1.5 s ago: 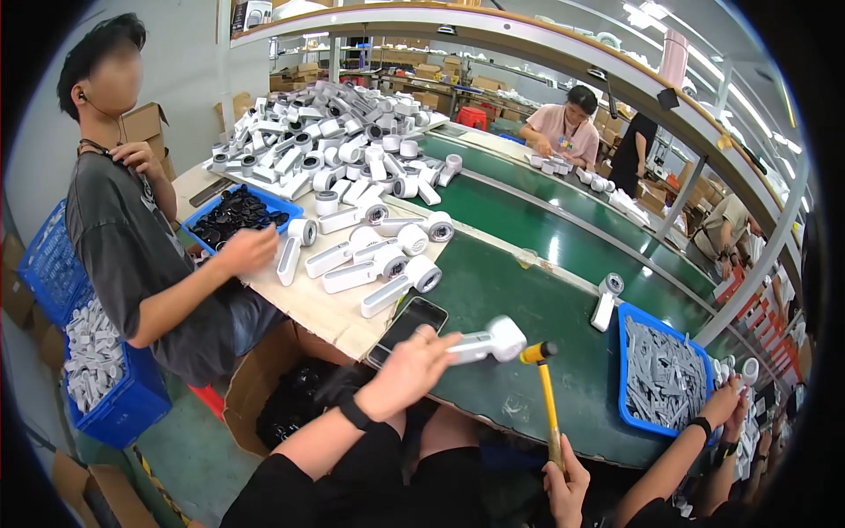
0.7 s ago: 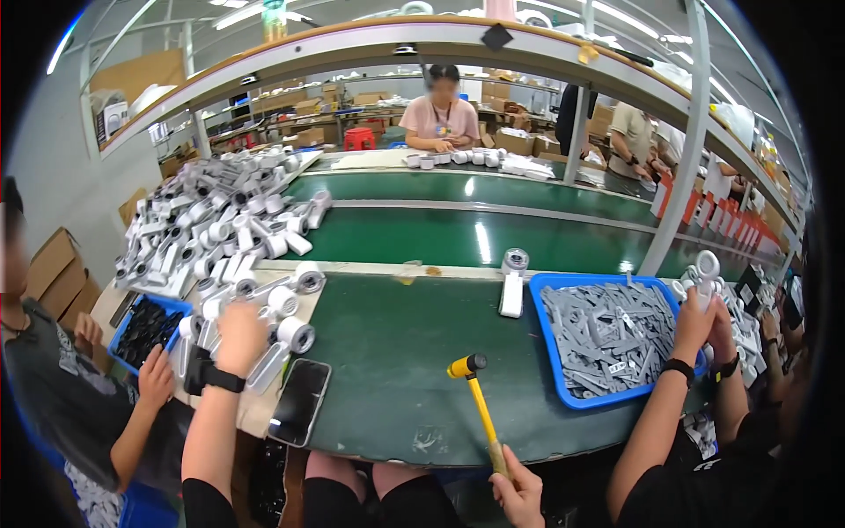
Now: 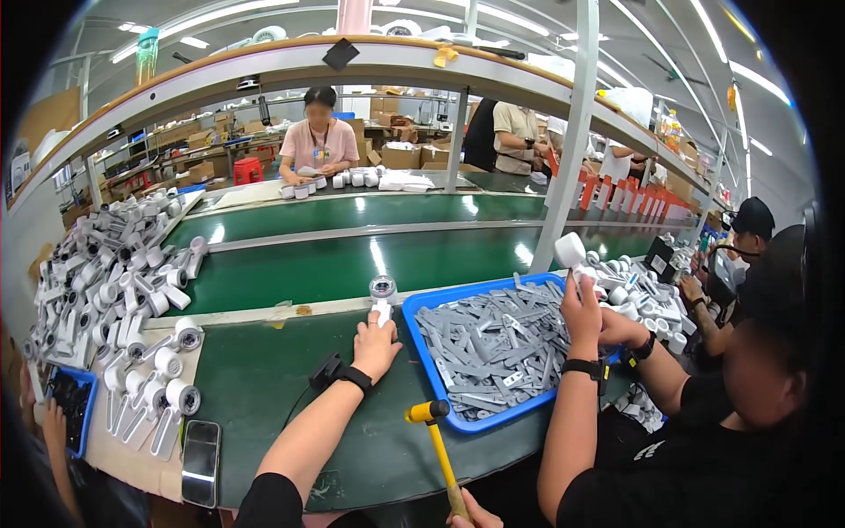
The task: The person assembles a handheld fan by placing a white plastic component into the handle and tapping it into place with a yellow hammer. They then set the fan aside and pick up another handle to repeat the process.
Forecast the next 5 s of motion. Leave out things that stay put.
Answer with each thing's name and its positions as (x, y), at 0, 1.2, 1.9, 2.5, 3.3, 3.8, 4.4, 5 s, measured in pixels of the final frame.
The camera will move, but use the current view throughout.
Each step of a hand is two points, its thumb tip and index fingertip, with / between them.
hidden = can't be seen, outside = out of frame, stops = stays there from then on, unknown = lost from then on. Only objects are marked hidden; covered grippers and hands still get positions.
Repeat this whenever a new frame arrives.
yellow hammer: (442, 455) (340, 479) (326, 484) (322, 479) (320, 491) (344, 480) (368, 465) (355, 476)
white handheld fan: (382, 304) (311, 456) stops
left hand: (397, 347)/(391, 337) (305, 468)/(292, 456) stops
right hand: (454, 516)/(464, 488) outside/(390, 505) outside/(370, 513) outside/(373, 512) outside/(370, 515) outside/(388, 508) outside/(410, 498) outside/(393, 504)

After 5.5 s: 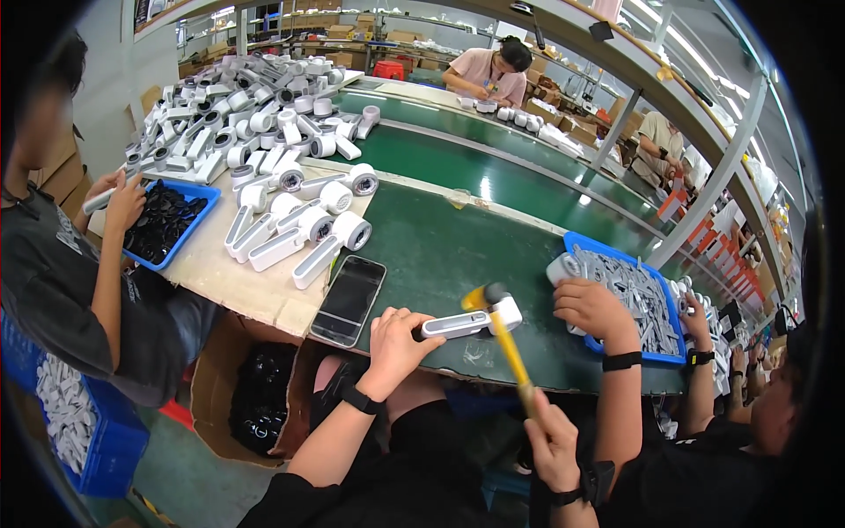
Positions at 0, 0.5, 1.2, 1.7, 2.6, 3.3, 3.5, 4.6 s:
yellow hammer: (510, 347) (522, 346) (490, 344) (487, 347) (479, 363) (503, 337) (500, 337) (524, 339)
white handheld fan: (473, 322) (472, 323) (451, 318) (455, 313) (456, 313) (456, 313) (450, 309) (207, 235)
left hand: (439, 339)/(431, 324) (448, 337)/(439, 317) (419, 327)/(405, 322) (442, 339)/(434, 330) (444, 340)/(431, 334) (442, 337)/(436, 324) (437, 335)/(434, 320) (387, 294)/(378, 259)
right hand: (526, 425)/(531, 390) (535, 418)/(545, 383) (519, 421)/(523, 385) (522, 416)/(522, 380) (519, 434)/(518, 397) (529, 407)/(531, 371) (525, 404)/(529, 371) (537, 400)/(547, 371)

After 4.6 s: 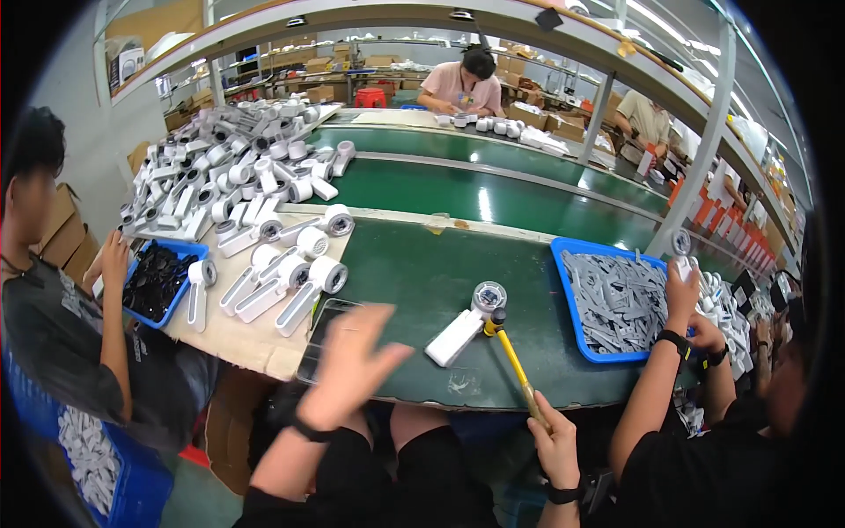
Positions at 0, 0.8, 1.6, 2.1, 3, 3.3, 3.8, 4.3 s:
yellow hammer: (514, 360) (495, 351) (470, 358) (457, 367) (468, 364) (463, 376) (487, 361) (500, 359)
white handheld fan: (467, 325) (441, 336) (434, 336) (437, 335) (439, 335) (439, 335) (442, 333) (411, 336)
left hand: (360, 336)/(349, 301) (420, 357)/(412, 343) (413, 363)/(401, 350) (415, 363)/(403, 349) (416, 362)/(403, 351) (416, 362)/(404, 350) (416, 361)/(404, 348) (398, 362)/(390, 349)
right hand: (535, 421)/(541, 390) (513, 429)/(519, 393) (508, 429)/(504, 393) (505, 432)/(499, 397) (506, 434)/(500, 398) (510, 435)/(505, 399) (515, 422)/(516, 387) (513, 433)/(507, 401)

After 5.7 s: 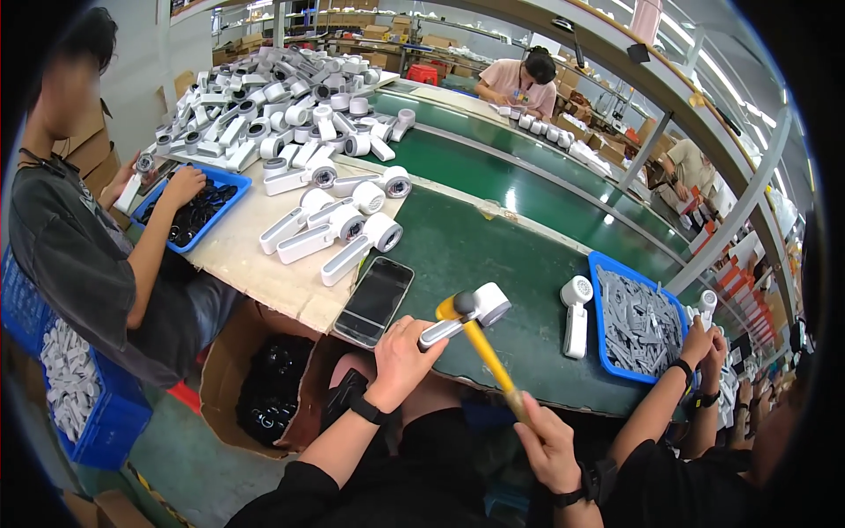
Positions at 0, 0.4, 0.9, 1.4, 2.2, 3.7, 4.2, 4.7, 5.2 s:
yellow hammer: (488, 356) (466, 373) (499, 352) (539, 338) (582, 377) (532, 358) (541, 357) (510, 360) (516, 363)
white handheld fan: (465, 317) (463, 315) (463, 319) (470, 312) (254, 217) (247, 219) stops
white handheld fan: (576, 314) (576, 314) (576, 314) (576, 314) (576, 314) (492, 329) (485, 328) (495, 327) (495, 325)
left hand: (442, 341)/(429, 332) (441, 341)/(426, 333) (442, 341)/(431, 331) (446, 331)/(455, 305) (239, 247)/(233, 222) (460, 345)/(454, 327) (460, 344)/(453, 328) (469, 343)/(460, 327) (474, 339)/(461, 329)
right hand: (513, 429)/(518, 393) (508, 435)/(509, 400) (525, 413)/(531, 380) (533, 409)/(526, 385) (559, 424)/(572, 400) (530, 426)/(547, 388) (536, 426)/(557, 387) (522, 421)/(531, 384) (528, 428)/(539, 391)

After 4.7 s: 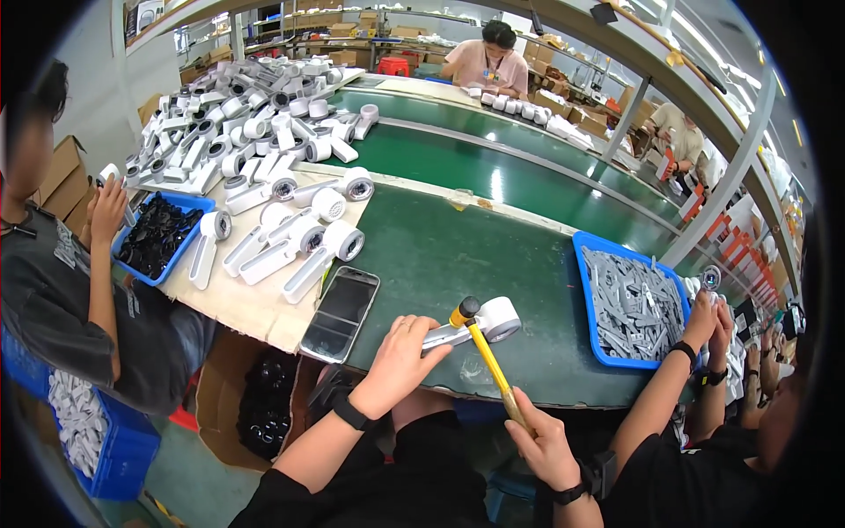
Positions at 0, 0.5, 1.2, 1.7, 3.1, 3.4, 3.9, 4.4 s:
yellow hammer: (491, 362) (498, 365) (512, 345) (544, 345) (509, 351) (512, 351) (503, 355) (497, 363)
right hand: (509, 426)/(516, 386) (517, 432)/(526, 393) (530, 416)/(539, 376) (533, 420)/(544, 382) (519, 424)/(520, 390) (521, 423)/(525, 387) (524, 425)/(527, 390) (527, 428)/(530, 394)

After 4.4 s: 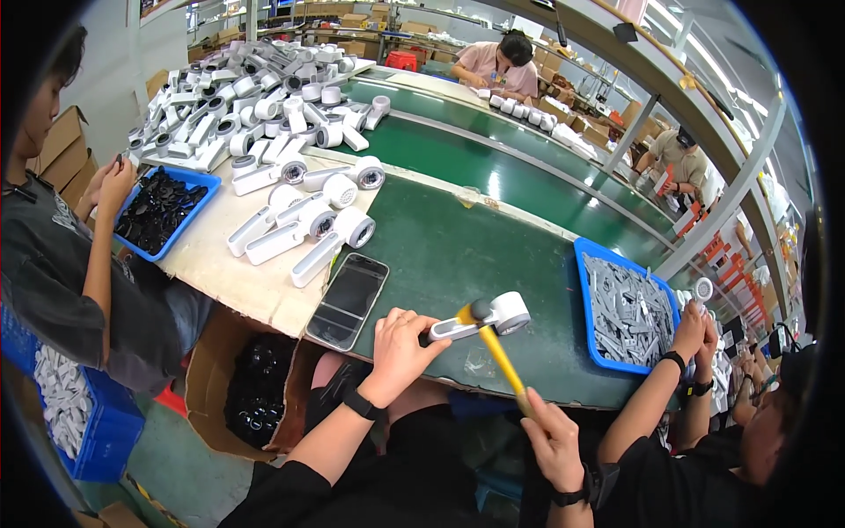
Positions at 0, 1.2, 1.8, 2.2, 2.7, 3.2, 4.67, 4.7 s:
yellow hammer: (502, 359) (485, 344) (462, 359) (511, 333) (492, 333) (502, 339) (493, 359) (499, 357)
white handheld fan: (482, 321) (453, 306) (456, 307) (454, 309) (451, 304) (446, 304) (242, 220) (243, 219)
left hand: (446, 344)/(437, 330) (432, 331)/(419, 321) (431, 331)/(416, 325) (432, 331)/(421, 320) (423, 331)/(413, 319) (411, 323)/(425, 300) (239, 243)/(240, 228) (246, 239)/(245, 224)
right hand: (527, 424)/(532, 390) (516, 408)/(519, 373) (500, 420)/(498, 385) (524, 401)/(528, 367) (511, 398)/(519, 362) (503, 401)/(511, 367) (504, 421)/(512, 391) (509, 419)/(518, 388)

